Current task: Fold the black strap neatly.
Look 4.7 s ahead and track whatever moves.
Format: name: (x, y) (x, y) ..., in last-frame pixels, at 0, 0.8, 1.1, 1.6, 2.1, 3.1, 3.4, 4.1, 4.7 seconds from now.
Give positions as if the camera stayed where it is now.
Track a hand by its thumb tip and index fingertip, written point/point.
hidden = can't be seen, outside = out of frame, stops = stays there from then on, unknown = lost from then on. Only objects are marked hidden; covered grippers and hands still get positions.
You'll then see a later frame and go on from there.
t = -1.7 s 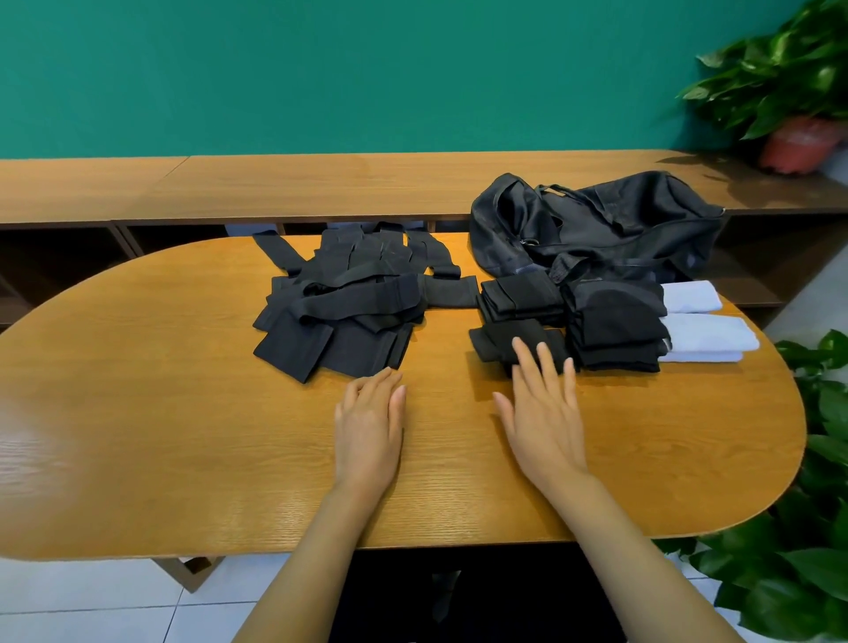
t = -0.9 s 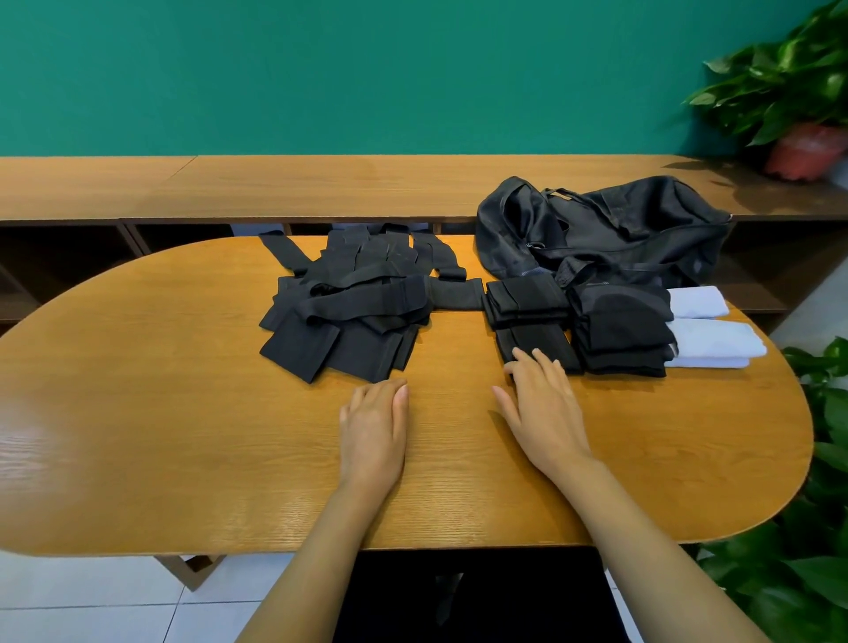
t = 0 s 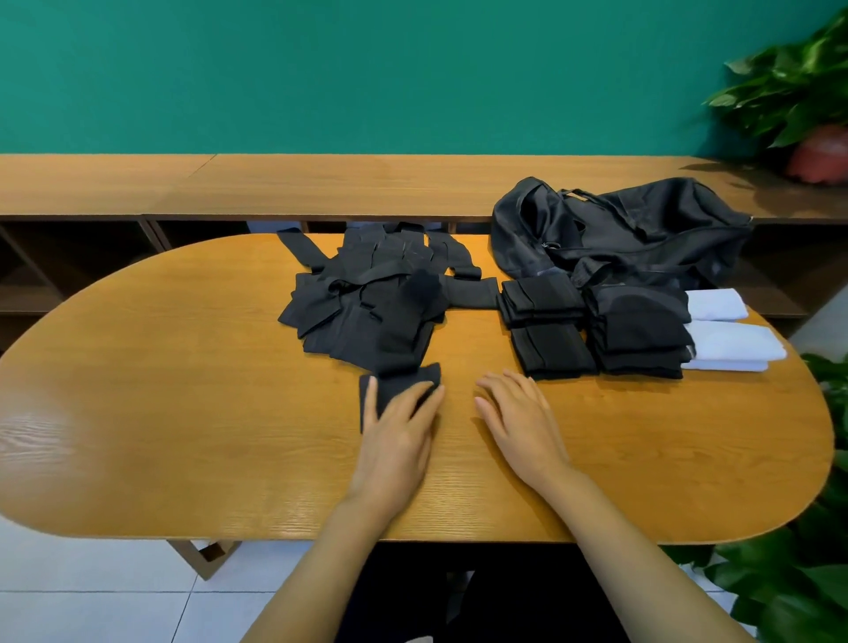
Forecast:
black wrist strap: (399, 390) (480, 447) (484, 453) (469, 436) (481, 427) (471, 427) (473, 425) (479, 432) (477, 413)
left hand: (423, 427)/(438, 386) (449, 419)/(450, 425) (461, 433)/(458, 421) (438, 417)/(435, 404) (460, 434)/(452, 421) (467, 444)/(450, 403) (467, 443)/(458, 412) (455, 431)/(449, 423) (440, 420)/(434, 408)
right hand: (477, 396)/(476, 378) (510, 411)/(501, 412) (508, 414)/(500, 404) (473, 467)/(474, 421) (495, 429)/(499, 415) (505, 415)/(501, 397) (483, 445)/(485, 417) (499, 426)/(500, 405) (510, 411)/(524, 367)

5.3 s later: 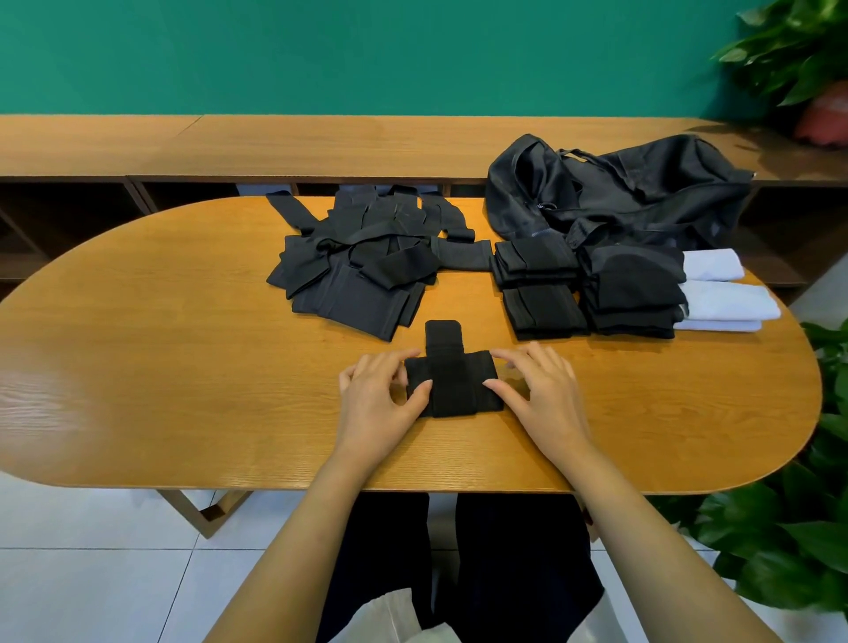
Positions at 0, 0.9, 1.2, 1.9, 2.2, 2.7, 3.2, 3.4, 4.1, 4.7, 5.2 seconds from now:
black wrist strap: (452, 382) (454, 384) (463, 377) (456, 370) (457, 368) (456, 368) (439, 353) (437, 346) (543, 294) stops
left hand: (430, 376)/(420, 344) (458, 404)/(448, 373) (435, 383)/(435, 373) (424, 376)/(421, 350) (427, 370)/(410, 326) (431, 378)/(415, 345) (431, 374)/(413, 363) (425, 365)/(408, 356) (409, 356)/(394, 338) (399, 351)/(391, 351) (410, 348)/(395, 330)
right hand: (487, 377)/(492, 349) (480, 386)/(475, 374) (487, 377)/(486, 364) (498, 375)/(495, 360) (496, 371)/(507, 329) (493, 367)/(492, 342) (457, 396)/(451, 386) (439, 401)/(448, 380) (517, 348)/(548, 319) (464, 366)/(468, 353) (470, 356)/(470, 344)

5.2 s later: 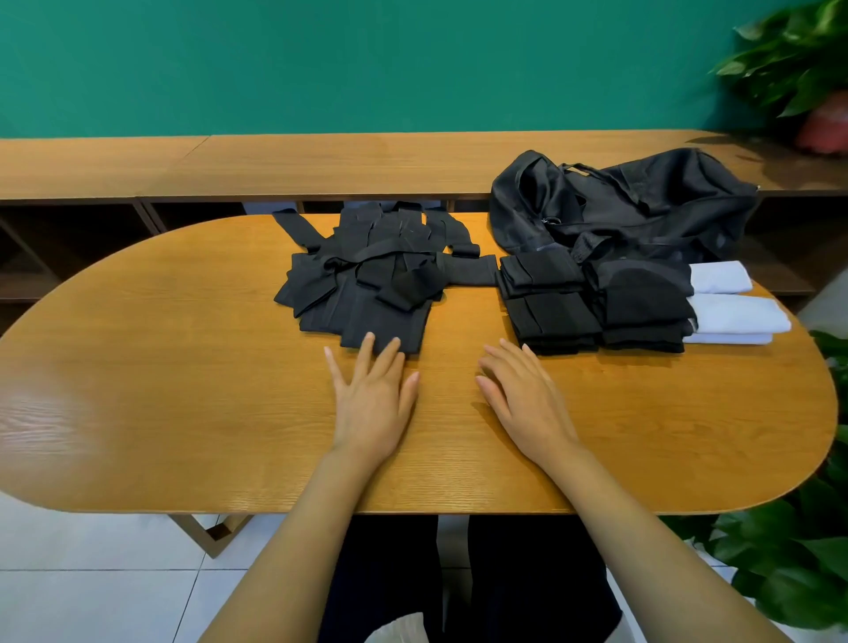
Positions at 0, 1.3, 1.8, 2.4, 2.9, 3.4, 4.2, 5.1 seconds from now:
black wrist strap: (386, 322) (460, 392) (460, 391) (453, 399) (460, 407) (464, 416) (472, 415) (461, 397)
black wrist strap: (378, 248) (378, 248) (378, 248) (378, 248) (378, 248) (378, 248) (371, 258) (367, 266)
left hand: (419, 367)/(403, 348) (445, 416)/(432, 400) (419, 398)/(417, 398) (417, 395)/(406, 354) (437, 408)/(448, 394) (405, 357)/(412, 343) (422, 312)/(416, 280) (443, 412)/(444, 394)
right hand: (479, 374)/(479, 361) (496, 402)/(489, 383) (494, 400)/(497, 380) (492, 394)/(497, 349) (481, 398)/(471, 370) (481, 397)/(467, 383) (484, 390)/(479, 384) (471, 425)/(473, 390)

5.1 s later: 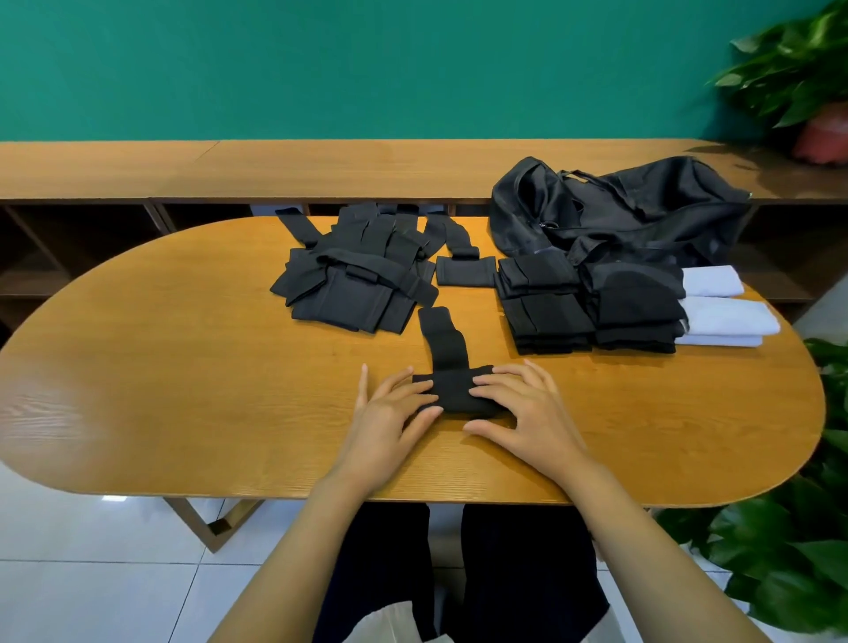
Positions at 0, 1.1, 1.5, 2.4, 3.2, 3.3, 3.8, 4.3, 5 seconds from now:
black wrist strap: (456, 390) (460, 389) (459, 401) (452, 392) (456, 389) (460, 386) (458, 402) (442, 378) (549, 294)
left hand: (438, 404)/(440, 388) (428, 393)/(409, 344) (435, 396)/(420, 360) (451, 407)/(439, 394) (434, 392)/(420, 380) (432, 394)/(416, 363) (437, 398)/(419, 369) (439, 396)/(427, 372) (417, 378)/(399, 349)
right hand: (465, 417)/(468, 385) (491, 385)/(504, 341) (489, 385)/(495, 369) (466, 416)/(466, 385) (494, 389)/(490, 365) (498, 384)/(494, 360) (496, 381)/(492, 368) (477, 399)/(472, 397) (524, 349)/(551, 321)

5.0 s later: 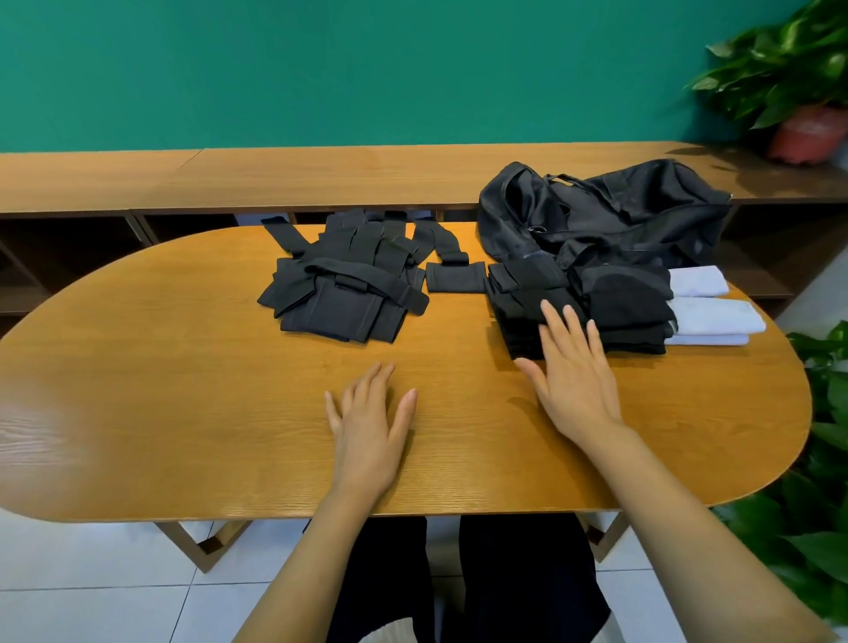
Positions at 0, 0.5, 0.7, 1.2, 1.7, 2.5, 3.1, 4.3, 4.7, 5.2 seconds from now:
black wrist strap: (344, 313) (344, 313) (344, 313) (345, 312) (397, 355) (432, 402) (428, 398) (407, 400) (423, 402) (422, 406)
black wrist strap: (359, 272) (359, 272) (359, 272) (359, 272) (359, 272) (359, 272) (359, 272) (359, 272) (349, 296) (355, 299)
left hand: (411, 388)/(392, 359) (410, 388)/(397, 363) (412, 389)/(399, 367) (384, 365)/(371, 354) (421, 388)/(423, 369) (436, 423)/(422, 394) (432, 421)/(414, 397) (376, 362)/(377, 345) (405, 367)/(423, 347) (413, 360)/(410, 364)
right hand: (518, 355)/(543, 326) (522, 351)/(527, 335) (465, 379)/(466, 364) (464, 381)/(461, 372) (474, 373)/(472, 360) (471, 384)/(468, 399) (471, 393)/(463, 386) (408, 390)/(398, 363) (421, 393)/(417, 362) (424, 394)/(417, 371)

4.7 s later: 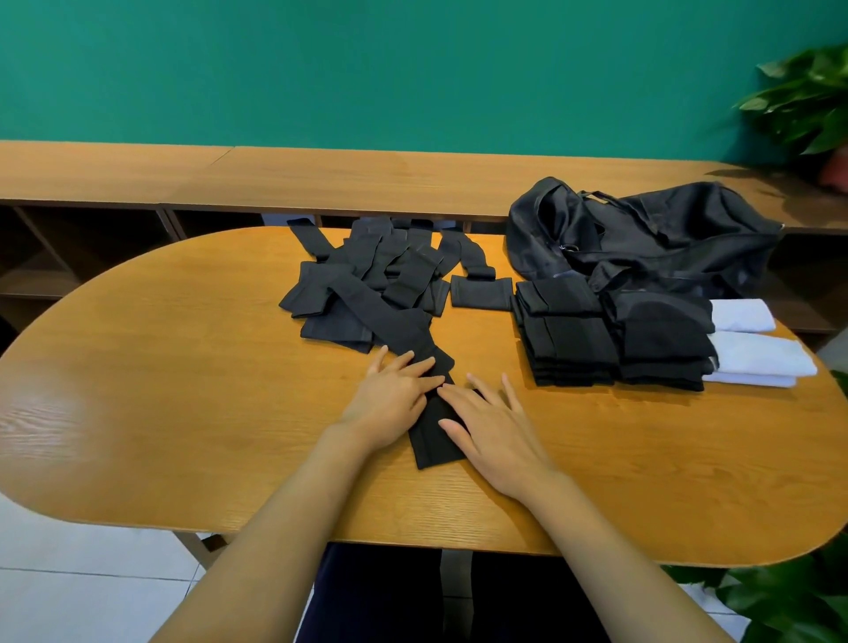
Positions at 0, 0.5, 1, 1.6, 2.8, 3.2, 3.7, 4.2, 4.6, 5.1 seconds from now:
black wrist strap: (444, 427) (444, 432) (480, 425) (511, 449) (483, 429) (485, 439) (494, 432) (481, 428) stops
left hand: (425, 385)/(445, 365) (434, 377)/(430, 381) (394, 351)/(396, 351) (480, 435)/(480, 412) (468, 457)/(459, 418) (454, 430)/(449, 429) (446, 433)/(444, 387) (444, 438)/(447, 395) (469, 466)/(459, 415) (459, 444)/(461, 411)
right hand: (442, 415)/(438, 381) (445, 418)/(437, 391) (471, 415)/(478, 394) (506, 435)/(500, 402) (508, 443)/(500, 423) (510, 444)/(510, 421) (527, 429)/(531, 393) (518, 429)/(524, 380) (512, 434)/(502, 411) (500, 454)/(495, 425)

